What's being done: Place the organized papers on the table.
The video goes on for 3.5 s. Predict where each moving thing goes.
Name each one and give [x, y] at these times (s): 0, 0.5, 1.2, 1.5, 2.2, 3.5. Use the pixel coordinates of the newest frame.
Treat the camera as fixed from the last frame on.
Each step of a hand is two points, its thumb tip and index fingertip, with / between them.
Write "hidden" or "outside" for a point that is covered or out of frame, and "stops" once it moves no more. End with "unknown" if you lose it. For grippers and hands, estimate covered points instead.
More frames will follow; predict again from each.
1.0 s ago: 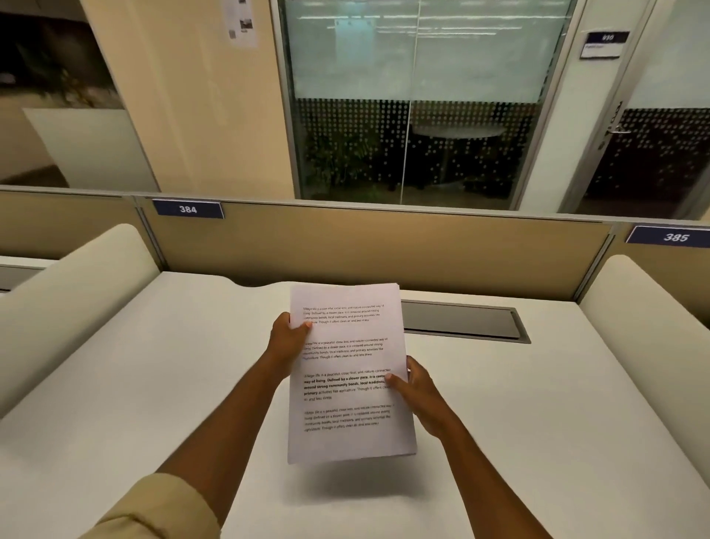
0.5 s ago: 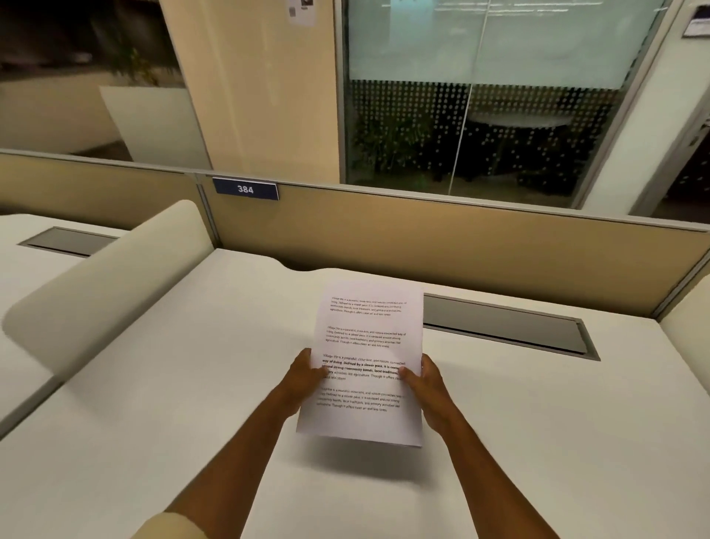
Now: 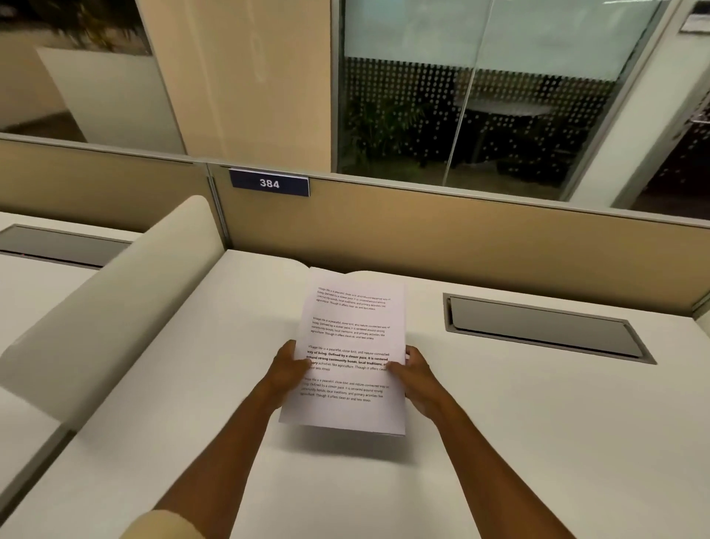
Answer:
stack of printed white papers: [351, 348] [274, 329] [241, 289] [236, 286] stops
left hand: [307, 363]/[311, 353] [236, 331]/[238, 321] [203, 294]/[205, 287] [200, 289]/[200, 281] [207, 295]/[200, 289] [207, 295]/[198, 287]
right hand: [387, 363]/[392, 349] [307, 347]/[314, 330] [265, 302]/[275, 293] [257, 297]/[267, 289] [225, 327]/[266, 288] [230, 330]/[264, 295]

